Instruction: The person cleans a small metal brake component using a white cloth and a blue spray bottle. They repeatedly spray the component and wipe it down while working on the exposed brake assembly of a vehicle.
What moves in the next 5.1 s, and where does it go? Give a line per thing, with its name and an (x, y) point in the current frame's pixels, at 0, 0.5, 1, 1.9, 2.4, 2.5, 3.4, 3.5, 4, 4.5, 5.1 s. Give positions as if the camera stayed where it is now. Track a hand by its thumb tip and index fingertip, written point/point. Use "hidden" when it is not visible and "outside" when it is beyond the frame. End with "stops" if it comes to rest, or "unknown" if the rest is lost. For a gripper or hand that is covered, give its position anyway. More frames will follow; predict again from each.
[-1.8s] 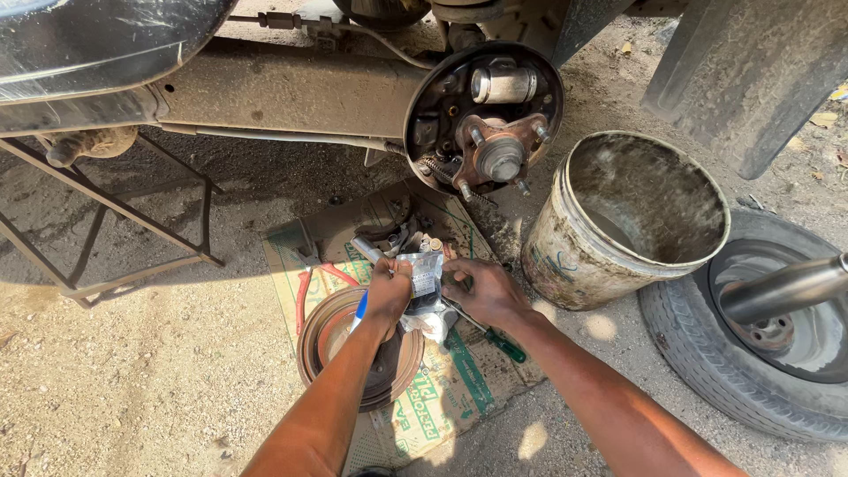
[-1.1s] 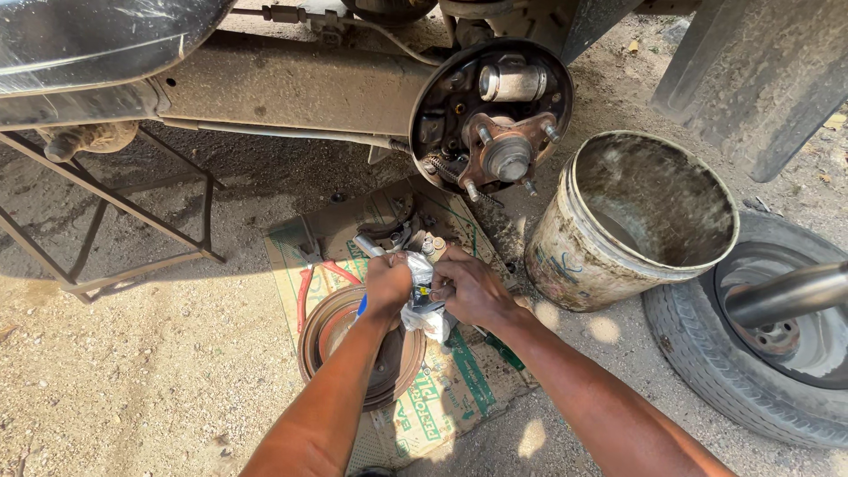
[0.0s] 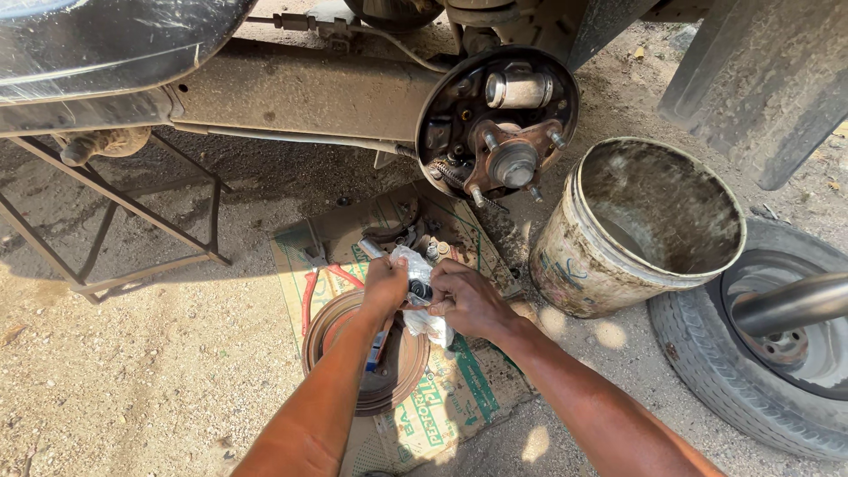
silver plastic parts packet: (416, 274) (430, 276) (420, 276) (423, 287) (279, 228) (261, 202) stops
black rubber cap: hidden hidden (431, 304) (457, 246) (445, 263) (433, 257) hidden hidden hidden (393, 262) (400, 258)
black rubber cap: hidden hidden hidden (445, 273) (440, 293) (428, 288) hidden hidden hidden hidden hidden
left hand: (406, 258)/(410, 267) (422, 265)/(426, 278) (418, 268)/(422, 284) (409, 265)/(414, 270) (303, 254)/(335, 263) (361, 245)/(386, 264) (427, 271)/(420, 279) (424, 268)/(413, 277) (421, 274)/(411, 280) (413, 278)/(409, 269) (433, 263)/(424, 264)
right hand: (449, 303)/(446, 303) (444, 304)/(446, 272) (434, 312)/(423, 289) (447, 261)/(457, 254) (435, 279)/(445, 272) (424, 274)/(435, 269) (444, 273)/(440, 273) (447, 272)/(444, 273) (445, 264)/(452, 270) (447, 271)/(446, 268) (435, 278)/(439, 273)

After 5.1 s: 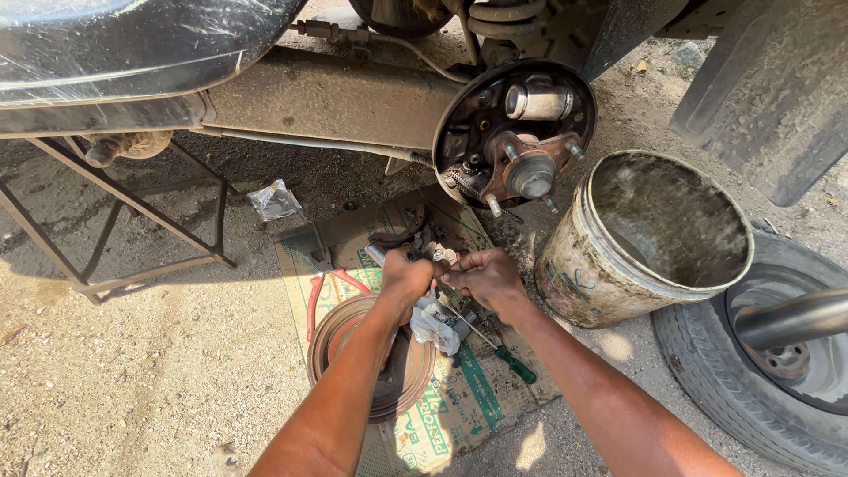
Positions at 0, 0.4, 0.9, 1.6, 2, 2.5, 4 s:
left hand: (445, 265)/(435, 266) (446, 267)/(437, 268) (446, 265)/(438, 264) (445, 266)/(439, 265) (445, 268)/(437, 257) (445, 264)/(429, 268) (438, 258)/(416, 269)
right hand: (445, 280)/(449, 275) (458, 272)/(456, 271) (456, 266)/(454, 266) (455, 261)/(452, 260) (452, 261)/(450, 262) (453, 281)/(450, 258) (456, 264)/(452, 260)

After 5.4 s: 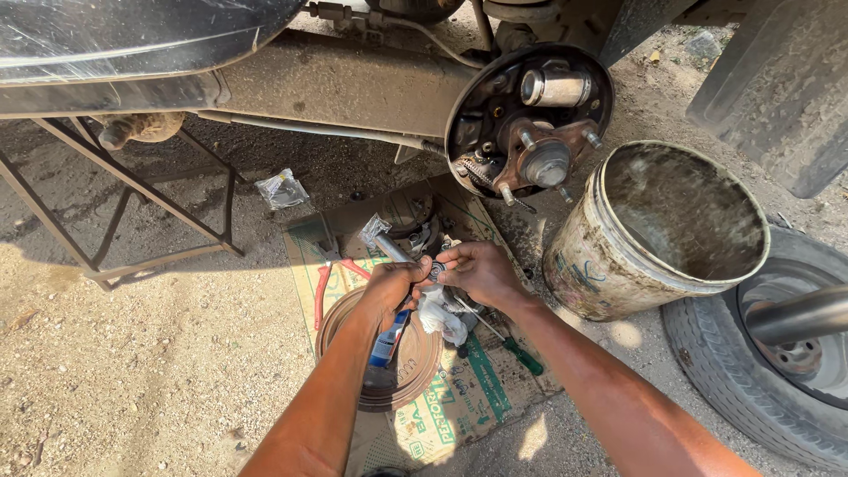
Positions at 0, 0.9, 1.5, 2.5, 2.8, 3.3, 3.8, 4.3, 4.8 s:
black rubber cap: (435, 272) (424, 274) (421, 270) (360, 330) (368, 356) stops
black rubber cap: hidden hidden (416, 295) (371, 308) hidden hidden hidden (399, 362) hidden
small black rubber seal ring: hidden hidden (448, 266) (452, 284) (453, 289) hidden hidden hidden hidden
left hand: (429, 258)/(429, 275) (411, 262)/(422, 276) (406, 263)/(426, 271) (363, 295)/(378, 301) (356, 286)/(346, 295) (404, 248)/(399, 248) (429, 236)/(420, 243) (423, 250)/(414, 260) (423, 245)/(422, 254)
right hand: (439, 278)/(439, 259) (424, 282)/(426, 265) (444, 264)/(457, 260) (460, 285)/(453, 274) (461, 293)/(452, 285) (462, 247)/(468, 255) (466, 245)/(465, 233) (469, 256)/(476, 254) (444, 256)/(462, 244)

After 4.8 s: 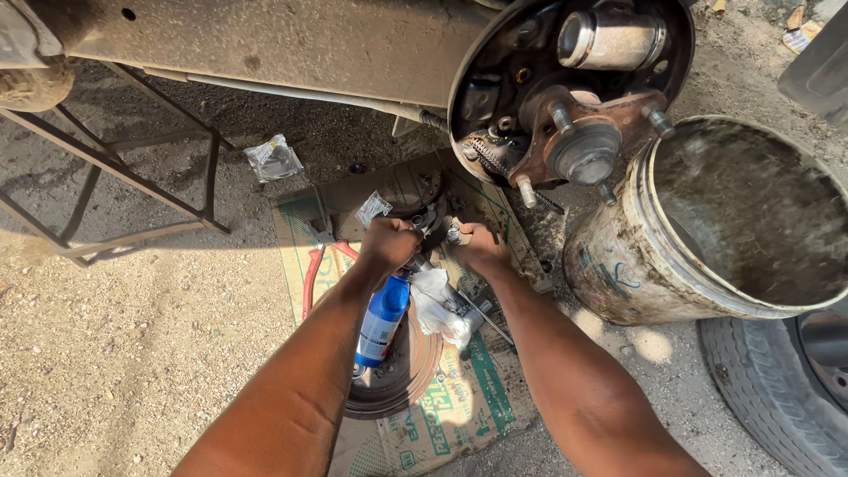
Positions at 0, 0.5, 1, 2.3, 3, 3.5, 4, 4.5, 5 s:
small black rubber seal ring: hidden hidden hidden (448, 282) (465, 267) (459, 259) (453, 250) (455, 262) (450, 250)
small metal brake piston: (454, 235) hidden hidden (416, 338) (457, 321) (455, 306) (453, 290) (453, 309) (446, 291)
left hand: (418, 238)/(415, 249) (407, 231)/(406, 246) (418, 273)/(424, 286) (424, 264)/(436, 291) (459, 250)/(472, 281) (448, 237)/(458, 251) (440, 236)/(445, 232) (452, 241)/(454, 238) (437, 215)/(442, 219)
right hand: (446, 248)/(468, 233) (449, 254)/(463, 260) (429, 300)/(424, 291) (452, 283)/(447, 280) (470, 277)/(467, 271) (482, 286)/(465, 273) (463, 277)/(452, 252) (474, 288)/(455, 260) (461, 256)/(455, 239)

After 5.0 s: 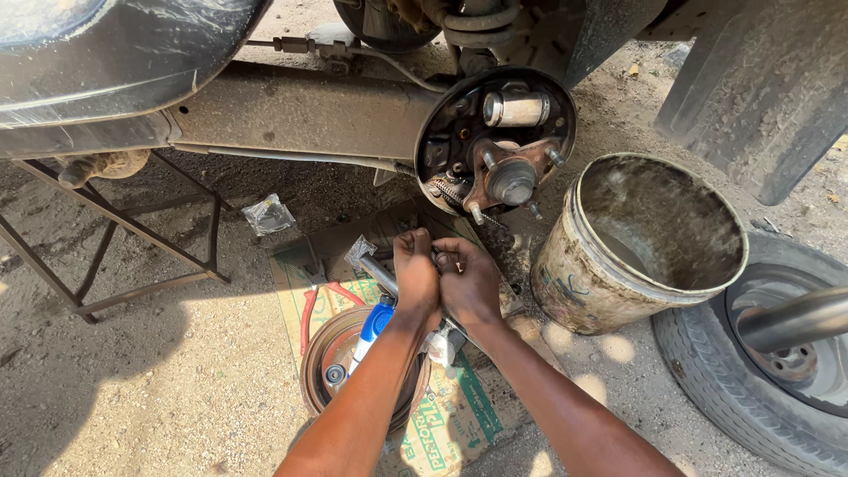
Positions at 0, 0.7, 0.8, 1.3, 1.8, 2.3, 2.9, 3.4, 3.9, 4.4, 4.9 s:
left hand: (422, 234)/(426, 238) (443, 245)/(456, 254) (442, 247)/(454, 253) (433, 245)/(447, 245) (436, 250)/(442, 245) (449, 254)/(464, 249) (437, 236)/(452, 245) (438, 230)/(458, 235) (441, 232)/(439, 229) (418, 219)/(412, 216) (415, 225)/(405, 210)
right hand: (443, 260)/(437, 248) (458, 272)/(447, 244) (462, 273)/(447, 246) (445, 255)/(443, 237) (459, 253)/(442, 235) (472, 259)/(460, 245) (452, 260)/(435, 249) (458, 256)/(436, 235) (451, 268)/(430, 245) (422, 243)/(425, 218) (425, 252)/(419, 243)

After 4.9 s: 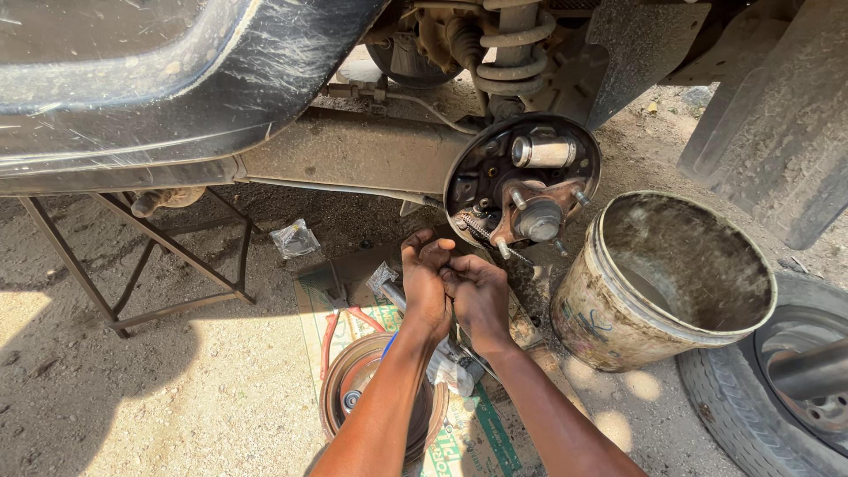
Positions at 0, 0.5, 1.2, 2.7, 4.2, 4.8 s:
small black rubber seal ring: hidden (448, 272) (463, 291) (400, 326) hidden hidden
small metal brake piston: hidden (448, 277) (463, 295) (400, 329) hidden hidden
green-handled screwdriver: (509, 384) (509, 384) (509, 384) hidden (468, 318) (453, 326)
left hand: (438, 250)/(428, 235) (442, 248)/(451, 244) (453, 274)/(469, 299) (392, 312)/(411, 316) (428, 303)/(437, 310) (429, 313)/(441, 329)
right hand: (448, 276)/(442, 267) (459, 274)/(452, 265) (468, 278)/(461, 279) (407, 347)/(418, 325) (440, 317)/(449, 316) (439, 324)/(442, 313)

